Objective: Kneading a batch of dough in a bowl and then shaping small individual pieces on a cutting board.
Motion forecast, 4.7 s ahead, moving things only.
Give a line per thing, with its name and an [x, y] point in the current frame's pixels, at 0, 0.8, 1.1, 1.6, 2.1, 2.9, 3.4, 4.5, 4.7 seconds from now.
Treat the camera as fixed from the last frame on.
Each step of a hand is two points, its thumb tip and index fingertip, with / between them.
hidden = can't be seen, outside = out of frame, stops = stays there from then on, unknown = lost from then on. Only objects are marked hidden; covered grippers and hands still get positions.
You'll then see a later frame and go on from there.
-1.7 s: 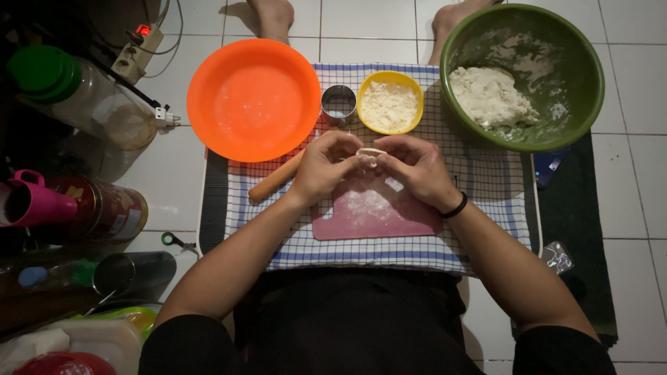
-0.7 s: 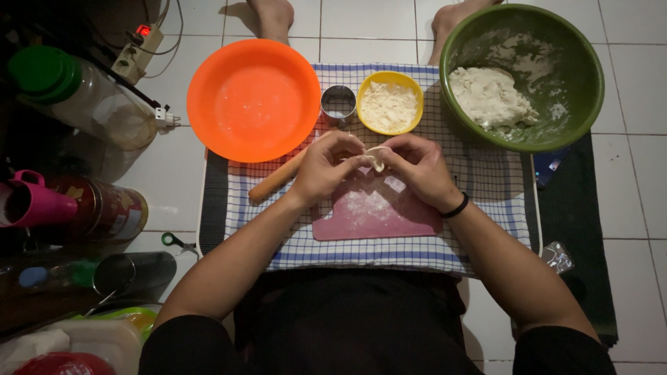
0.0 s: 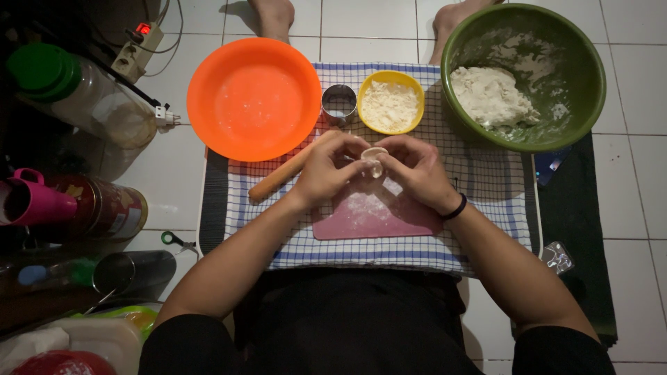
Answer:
right hand: [375, 159]/[373, 144] [378, 162]/[373, 141] [376, 163]/[371, 138] [376, 153]/[377, 148] [375, 160]/[375, 151] [372, 175]/[375, 139] [379, 158]/[378, 139] [369, 165]/[368, 147] [370, 162]/[369, 149]

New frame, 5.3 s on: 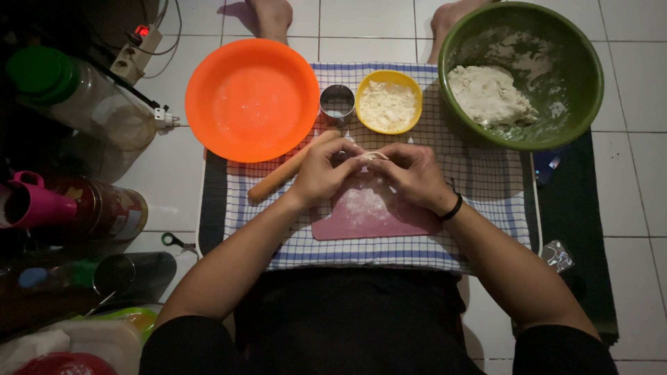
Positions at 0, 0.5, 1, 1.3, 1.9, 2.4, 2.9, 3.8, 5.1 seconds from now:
right hand: [369, 165]/[368, 159] [372, 166]/[369, 157] [370, 168]/[370, 156] [373, 159]/[373, 151] [372, 168]/[373, 149] [370, 164]/[371, 150] [384, 152]/[375, 145] [374, 163]/[371, 143] [372, 162]/[371, 149]

